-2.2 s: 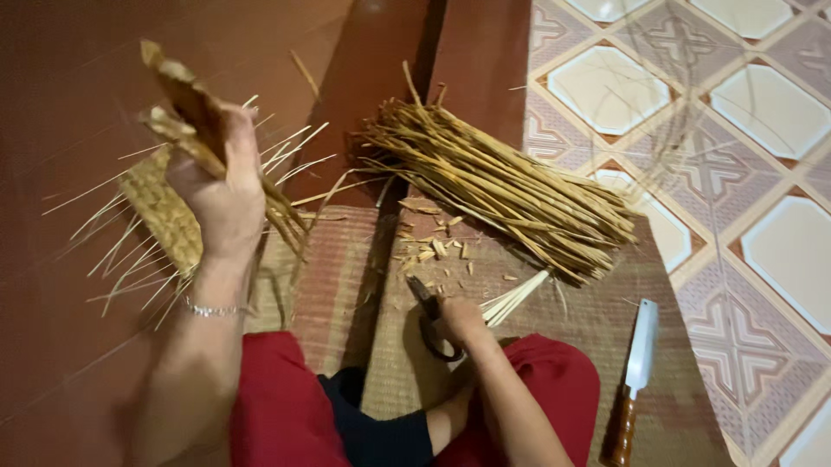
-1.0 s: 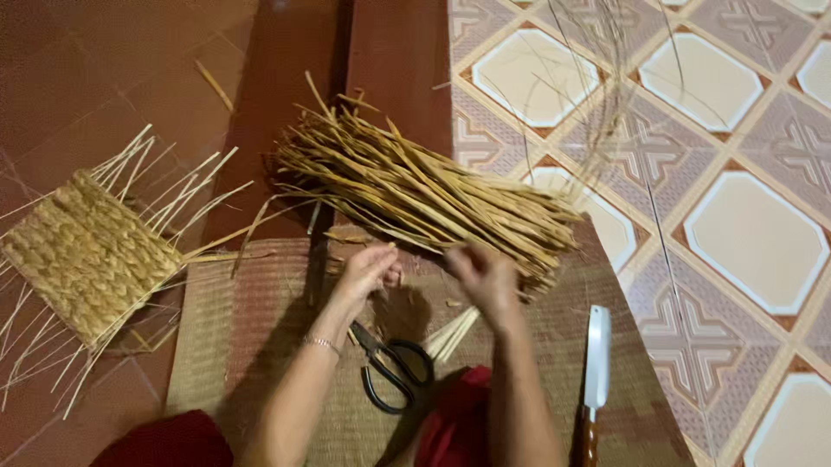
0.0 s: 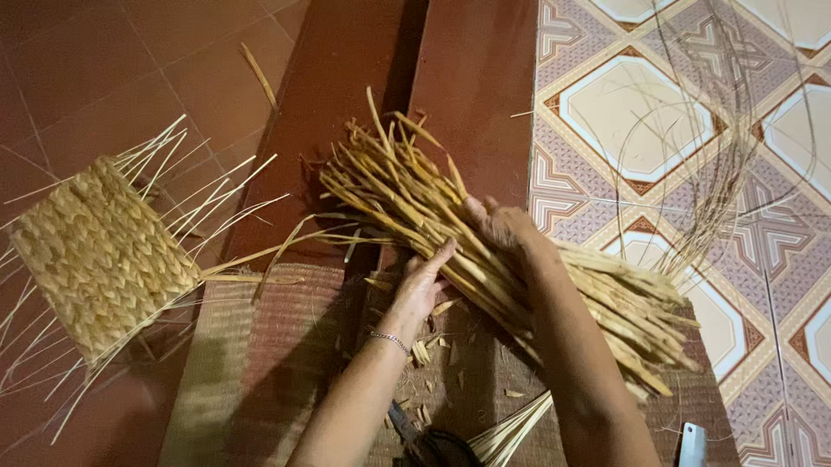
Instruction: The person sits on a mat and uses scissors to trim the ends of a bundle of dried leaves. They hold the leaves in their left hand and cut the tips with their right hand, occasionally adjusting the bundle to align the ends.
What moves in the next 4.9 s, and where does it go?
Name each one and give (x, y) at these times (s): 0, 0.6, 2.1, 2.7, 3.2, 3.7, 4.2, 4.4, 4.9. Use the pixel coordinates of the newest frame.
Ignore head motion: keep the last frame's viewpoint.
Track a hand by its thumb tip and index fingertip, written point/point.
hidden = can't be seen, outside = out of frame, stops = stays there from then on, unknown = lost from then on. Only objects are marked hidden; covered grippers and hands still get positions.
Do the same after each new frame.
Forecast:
large bundle of dried leaves: (487, 259) (470, 274) (439, 325) (451, 320) (458, 331) stops
black scissors: (423, 444) (423, 444) (423, 444) (423, 444) (449, 402) (473, 421) (457, 439) (451, 446) outside
left hand: (453, 246)/(438, 247) (475, 223)/(468, 206) (377, 344)/(418, 283) (407, 354)/(427, 289) (418, 373)/(443, 293) (500, 451)/(527, 414) (524, 417)/(527, 412) (497, 426)/(507, 410) (519, 393)/(519, 389)
right hand: (466, 201)/(482, 195) (476, 197)/(479, 195) (407, 348)/(387, 325) (419, 360)/(420, 362) (426, 432)/(431, 417) (422, 418)/(428, 392) (418, 406)/(426, 383) (421, 463)/(430, 440) outside

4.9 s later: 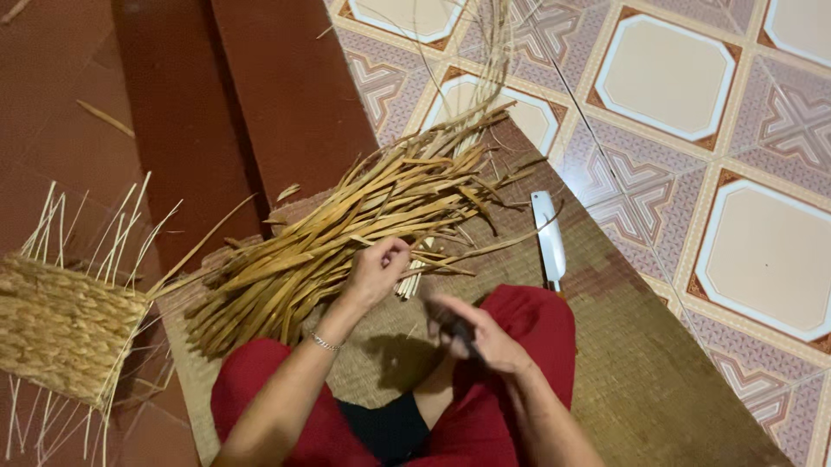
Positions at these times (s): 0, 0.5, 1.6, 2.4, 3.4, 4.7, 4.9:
black scissors: (462, 336) (451, 295) (450, 254) (429, 267) (442, 267) stops
left hand: (406, 255)/(408, 253) (403, 260)/(403, 255) (380, 218)/(374, 219) (394, 230)/(396, 229) (396, 214)/(395, 218) (411, 217)/(412, 220) (417, 223)/(416, 225)
right hand: (442, 349)/(427, 301) (445, 303)/(442, 272) (443, 250)/(438, 241) (418, 267)/(424, 254) (429, 261)/(435, 245) (432, 256)/(436, 243) (433, 256)/(433, 254)

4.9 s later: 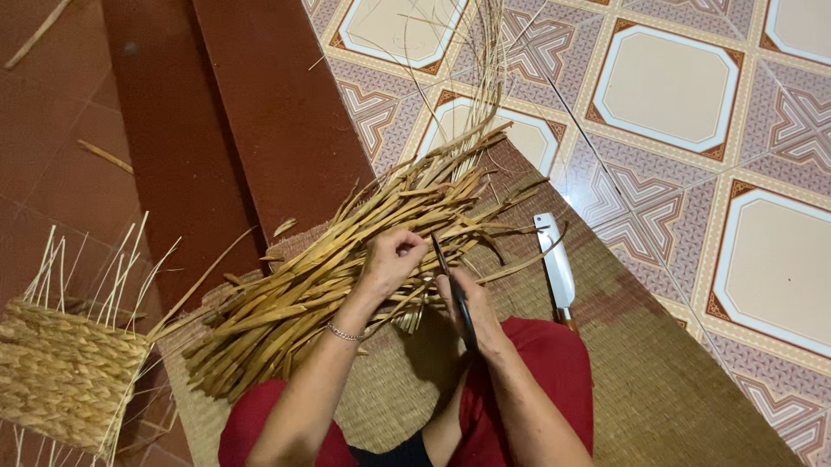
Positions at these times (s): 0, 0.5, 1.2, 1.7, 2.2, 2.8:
black scissors: (452, 287) (466, 279) (460, 284) (472, 271) (463, 274) (461, 280)
left hand: (423, 246)/(422, 248) (406, 220)/(397, 224) (416, 249)/(413, 247) (416, 207)/(402, 190) (405, 216)/(403, 207) (405, 231)/(397, 215)
right hand: (440, 281)/(441, 278) (464, 266)/(454, 282) (450, 270)/(444, 274) (475, 254)/(454, 261) (452, 263)/(452, 252) (450, 270)/(454, 261)

